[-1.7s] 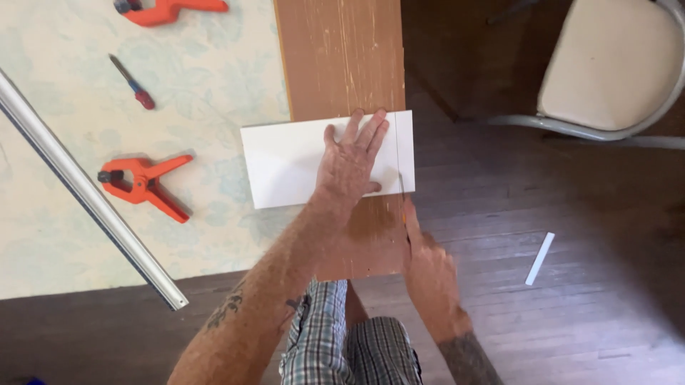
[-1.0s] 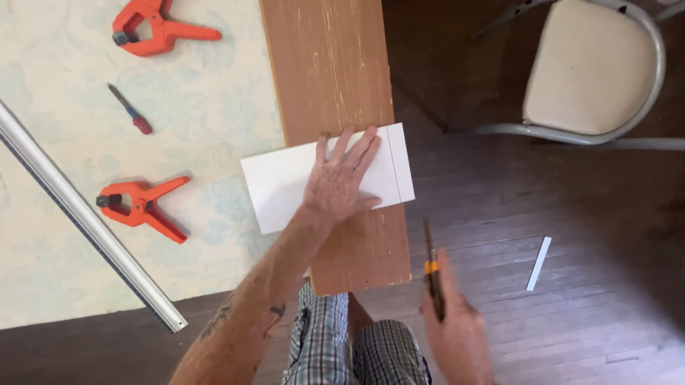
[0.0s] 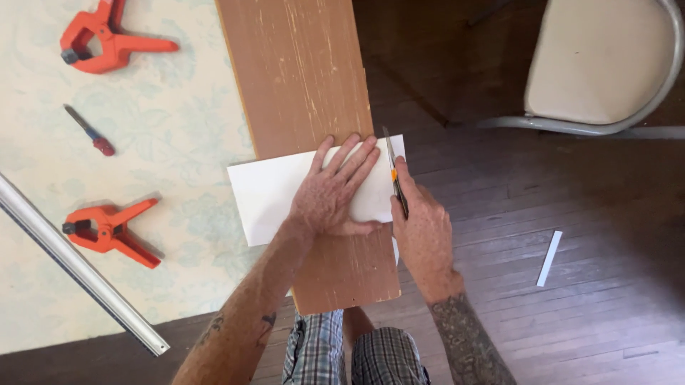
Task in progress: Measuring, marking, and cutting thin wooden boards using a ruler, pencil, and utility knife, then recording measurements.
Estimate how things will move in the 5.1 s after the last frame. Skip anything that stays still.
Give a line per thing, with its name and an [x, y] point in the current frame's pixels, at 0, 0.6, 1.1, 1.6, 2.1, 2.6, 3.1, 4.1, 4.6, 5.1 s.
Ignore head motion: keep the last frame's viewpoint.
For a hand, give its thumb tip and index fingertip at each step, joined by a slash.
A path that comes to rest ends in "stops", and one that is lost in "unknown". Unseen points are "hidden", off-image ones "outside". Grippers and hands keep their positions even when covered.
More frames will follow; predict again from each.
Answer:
white rectangular board: [319, 190] [319, 192] [319, 190] [318, 191] [327, 195] [376, 282] [359, 285] [322, 178] stops
yellow and black utility knife: [395, 176] [432, 313] [397, 178] [405, 228] [460, 328] [536, 248] [515, 247] [402, 172] [397, 159] [408, 229]
left hand: [380, 229]/[380, 150] [382, 227]/[374, 151] [381, 228]/[378, 149] [382, 225]/[375, 149] [384, 231]/[382, 146] [411, 319]/[421, 215] [401, 312]/[402, 225] [388, 213]/[385, 140] stops
right hand: [396, 200]/[400, 160] [430, 334]/[436, 297] [397, 204]/[402, 165] [406, 257]/[408, 214] [466, 355]/[467, 314] [460, 264]/[488, 244] [455, 270]/[462, 253] [401, 201]/[409, 161] [401, 190]/[405, 149] [411, 263]/[414, 222]

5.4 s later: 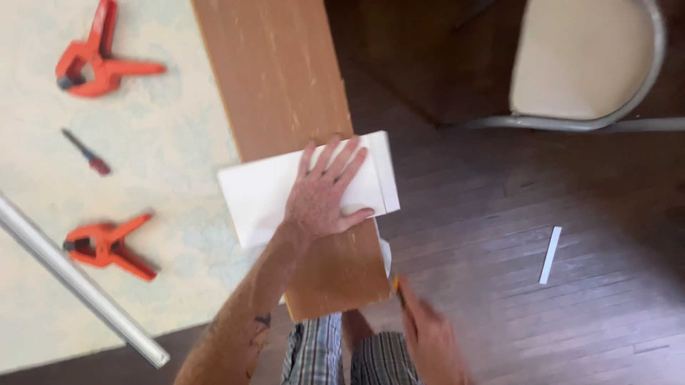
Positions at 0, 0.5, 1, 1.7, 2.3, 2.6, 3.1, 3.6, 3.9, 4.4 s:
yellow and black utility knife: [398, 287] [387, 171] [374, 175] [365, 165] [382, 231] [386, 251] [406, 217] [372, 162] [367, 158] [367, 159]
right hand: [405, 316]/[401, 278] [389, 200]/[393, 162] [374, 203]/[380, 163] [370, 194]/[371, 152] [385, 264]/[388, 222] [386, 284]/[389, 243] [409, 250]/[413, 209] [374, 193]/[378, 150] [370, 187]/[371, 145] [372, 189]/[373, 148]

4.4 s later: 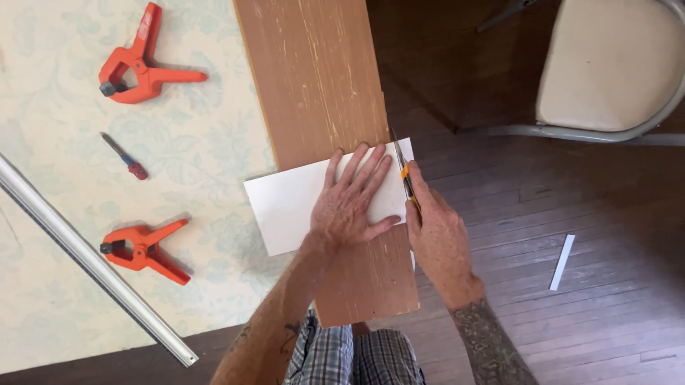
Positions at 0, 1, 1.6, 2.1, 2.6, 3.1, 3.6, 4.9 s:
white rectangular board: [335, 197] [341, 199] [342, 202] [341, 207] [317, 203] [311, 204] stops
yellow and black utility knife: [406, 174] [420, 187] [460, 172] [430, 163] [410, 178] [381, 189] [389, 196] [380, 196]
left hand: [398, 219]/[391, 157] [406, 221]/[399, 159] [406, 225]/[402, 163] [397, 239]/[398, 179] [380, 230]/[368, 167] [376, 233]/[365, 166] [374, 229]/[361, 162] [374, 230]/[359, 162]
right hand: [410, 204]/[412, 163] [422, 219]/[422, 174] [450, 195]/[455, 179] [404, 191]/[419, 171] [403, 198]/[424, 157] [384, 216]/[385, 174] [377, 225]/[383, 175] [382, 224]/[385, 178]

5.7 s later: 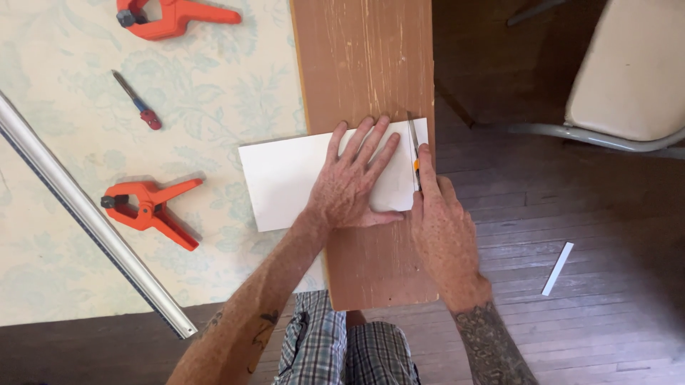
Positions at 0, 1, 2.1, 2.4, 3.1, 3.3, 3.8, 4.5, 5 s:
white rectangular board: [337, 174] [334, 173] [332, 173] [333, 173] [332, 174] [331, 173] [332, 174] [323, 173] [324, 173]
yellow and black utility knife: [417, 165] [418, 194] [415, 165] [413, 164] [413, 169] [413, 169] [410, 168] [411, 210] [445, 203]
left hand: [403, 220]/[400, 136] [403, 215]/[398, 134] [401, 215]/[392, 134] [399, 215]/[393, 133] [397, 215]/[393, 132] [397, 214]/[394, 132] [399, 215]/[391, 133] [404, 209]/[385, 126] [397, 213]/[416, 150]
right hand: [418, 197]/[423, 147] [420, 237]/[422, 180] [414, 196]/[421, 149] [413, 197]/[419, 148] [412, 199]/[419, 154] [412, 199]/[420, 152] [410, 205]/[414, 154] [428, 258]/[417, 198] [428, 224]/[456, 196]

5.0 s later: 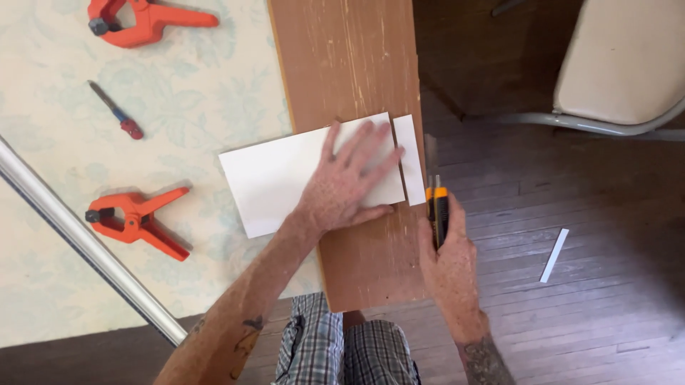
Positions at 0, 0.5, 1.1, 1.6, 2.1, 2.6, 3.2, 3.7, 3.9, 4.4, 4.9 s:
white rectangular board: [314, 175] [316, 175] [316, 176] [319, 174] [320, 177] [332, 220] outside hidden hidden hidden hidden
yellow and black utility knife: [437, 199] [449, 158] [480, 166] [420, 175] [369, 44] stops
narrow white offcut strip: [410, 159] [411, 155] [432, 146] [271, 81] [238, 49] stops
left hand: [390, 211]/[405, 147] [396, 209]/[405, 149] [401, 217]/[396, 145] [267, 83]/[258, 70] [345, 219]/[323, 132] [331, 300]/[306, 174] outside unknown
right hand: [421, 221]/[448, 191] [405, 186]/[444, 168] [442, 176]/[467, 164] [394, 191]/[409, 188] [363, 73]/[386, 25] [401, 172]/[395, 123] outside unknown

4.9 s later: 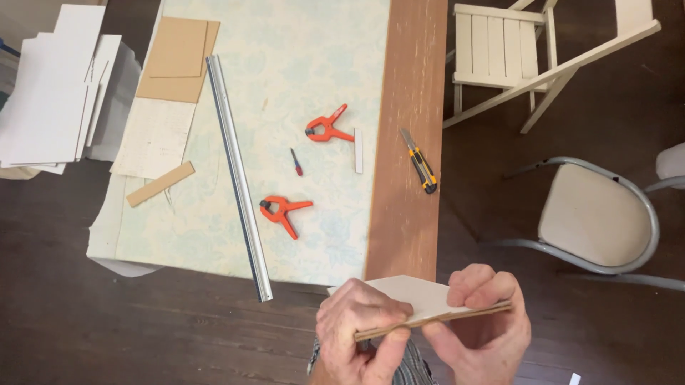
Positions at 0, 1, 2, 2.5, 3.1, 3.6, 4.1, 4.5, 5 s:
white rectangular board: [420, 305] [418, 310] [379, 323] [270, 318] [188, 227] [276, 155] [291, 162] [289, 158] [283, 151]
pencil with red and blue end: [296, 161] [296, 161] [296, 161] [296, 161] [296, 161] [348, 169] [306, 150] [299, 162] [303, 161]
left hand: [404, 327]/[402, 316] [378, 306]/[386, 305] [332, 283]/[345, 291] [226, 342]/[258, 305] [191, 250]/[185, 208] [281, 184]/[292, 137] [267, 193]/[276, 152] [268, 183]/[269, 155] [261, 180]/[264, 155]
right hand: [426, 324]/[473, 311] [441, 313]/[444, 306] [424, 283]/[405, 298] [326, 255]/[307, 276] [282, 181]/[288, 172] [355, 173]/[355, 167] [300, 149]/[296, 146] [292, 163]/[294, 156] [297, 161]/[297, 158]

